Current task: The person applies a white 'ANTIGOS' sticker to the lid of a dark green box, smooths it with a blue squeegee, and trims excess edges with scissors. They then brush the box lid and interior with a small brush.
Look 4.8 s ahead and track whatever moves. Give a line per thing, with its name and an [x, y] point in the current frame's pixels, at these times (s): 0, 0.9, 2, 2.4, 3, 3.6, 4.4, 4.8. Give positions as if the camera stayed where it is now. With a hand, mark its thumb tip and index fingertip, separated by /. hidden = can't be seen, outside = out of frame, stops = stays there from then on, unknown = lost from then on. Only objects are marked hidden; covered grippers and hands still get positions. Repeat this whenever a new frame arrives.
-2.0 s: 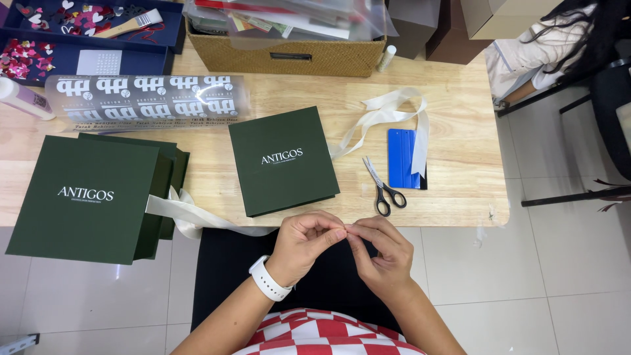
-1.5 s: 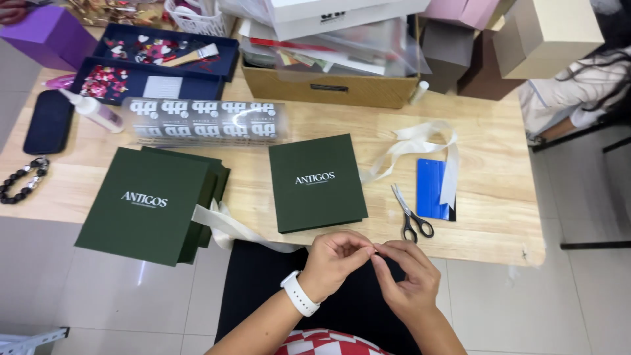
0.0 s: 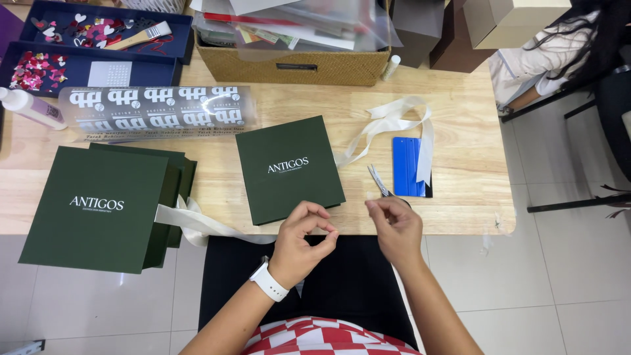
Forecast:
small dark green ANTIGOS box with ribbon: [289, 169] [289, 169] [289, 169] [289, 169] [289, 169] [293, 173] [295, 180] [294, 180]
tiny white sticker strip: hidden [311, 259] [303, 255] [305, 255] [316, 245] [330, 196] [304, 186] [305, 186]
left hand: [336, 233]/[334, 230] [309, 256]/[296, 237] [299, 250]/[289, 232] [304, 252]/[292, 234] [297, 233]/[282, 216] [292, 212]/[263, 177] [302, 218]/[274, 186] [301, 217]/[273, 186]
right hand: [369, 203]/[368, 209] [403, 192]/[394, 174] [314, 257]/[313, 261] [309, 255]/[310, 260] [321, 244]/[320, 246] [337, 199]/[338, 201] [310, 185]/[317, 189] [310, 186]/[318, 189]

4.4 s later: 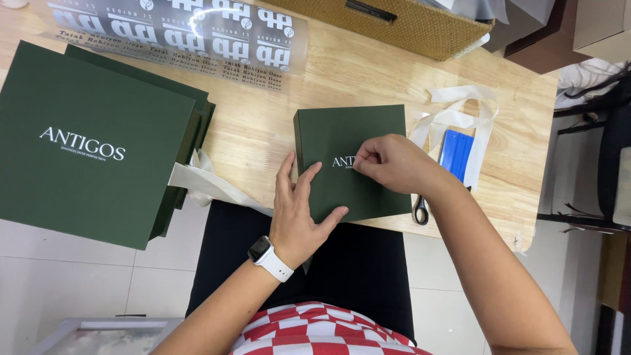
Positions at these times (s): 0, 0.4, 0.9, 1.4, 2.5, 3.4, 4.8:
left hand: [347, 208]/[320, 163] [347, 207]/[320, 163] [348, 208]/[320, 163] [347, 208]/[325, 164] [348, 209]/[346, 171] [348, 208]/[345, 170] [347, 209]/[337, 161]

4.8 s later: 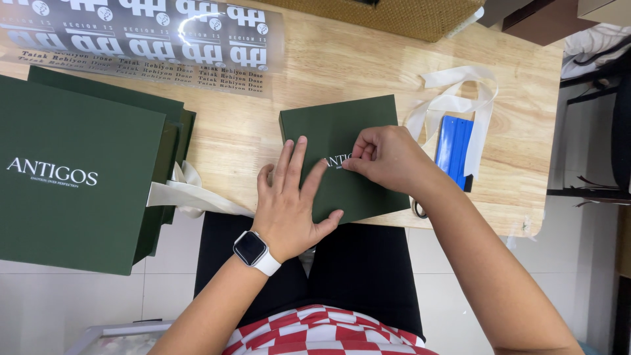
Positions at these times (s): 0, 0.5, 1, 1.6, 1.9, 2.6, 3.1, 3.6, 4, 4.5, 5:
small dark green ANTIGOS box with ribbon: [344, 158] [344, 158] [342, 160] [342, 161] [339, 159] [358, 150] [365, 152] [365, 157] stops
blue squeegee: [454, 149] [454, 149] [454, 149] [454, 149] [454, 149] [467, 152] [469, 151] [476, 153] [468, 155] [400, 167] [397, 169]
tiny white sticker strip: [340, 168] [337, 169] [340, 167] [341, 166] [346, 165] [357, 163] [365, 161] stops
left hand: [341, 212]/[328, 163] [342, 213]/[319, 156] [341, 213]/[318, 154] [341, 212]/[317, 152] [349, 209]/[314, 154] [344, 213]/[328, 149] [380, 117]/[382, 83] [387, 116]/[371, 89] [385, 114]/[367, 93] stops
right hand: [350, 167]/[356, 164] [343, 169]/[357, 162] [348, 170]/[359, 159] [343, 168]/[359, 155] [334, 170]/[357, 150] [446, 157]/[499, 128] [458, 155]/[496, 120] [485, 144]/[488, 149] [462, 129]/[475, 111] [379, 161]/[408, 112] [378, 166]/[406, 118]

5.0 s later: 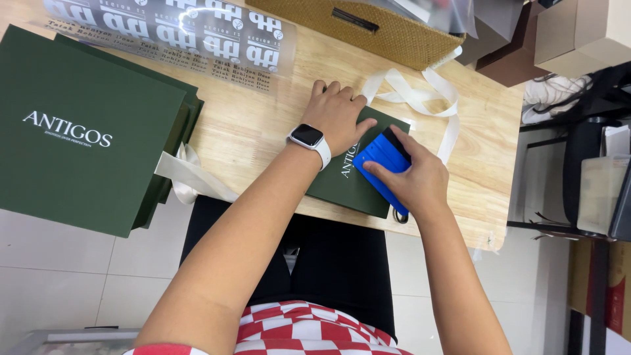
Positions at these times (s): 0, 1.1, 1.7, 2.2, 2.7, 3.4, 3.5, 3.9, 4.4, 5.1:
blue squeegee: [385, 166] [385, 165] [385, 166] [386, 164] [385, 165] [453, 158] stops
right hand: [366, 165]/[394, 126] [368, 163]/[394, 125] [368, 167]/[394, 129] [368, 162]/[395, 126] [368, 164]/[394, 127] [456, 152]/[483, 145] [456, 159]/[478, 146] [366, 184]/[366, 181] [362, 175]/[361, 174] [361, 175]/[360, 176]

